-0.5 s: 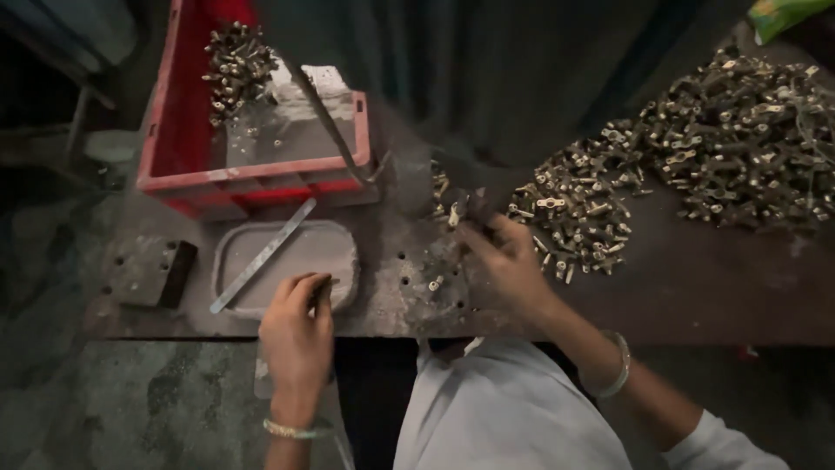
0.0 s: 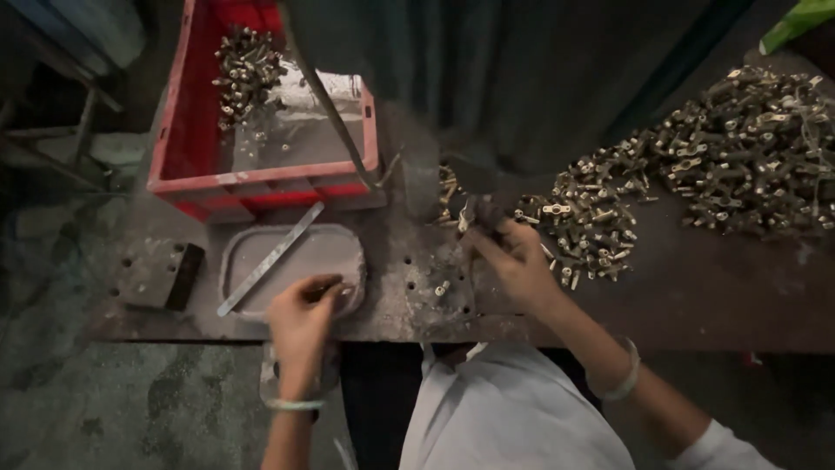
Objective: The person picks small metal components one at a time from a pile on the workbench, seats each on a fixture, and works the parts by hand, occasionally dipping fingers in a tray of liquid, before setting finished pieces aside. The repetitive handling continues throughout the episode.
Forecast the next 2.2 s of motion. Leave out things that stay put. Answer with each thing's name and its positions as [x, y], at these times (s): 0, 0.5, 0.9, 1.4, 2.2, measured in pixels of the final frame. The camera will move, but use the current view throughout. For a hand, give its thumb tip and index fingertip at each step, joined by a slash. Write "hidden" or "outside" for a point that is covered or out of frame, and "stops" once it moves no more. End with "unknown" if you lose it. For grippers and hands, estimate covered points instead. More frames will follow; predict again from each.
small brass pin: [346, 289] [425, 315] [432, 311] hidden hidden
left hand: [337, 286]/[335, 277] [420, 330]/[412, 319] [438, 321]/[432, 309] [441, 278]/[441, 262] [434, 309]/[422, 284]

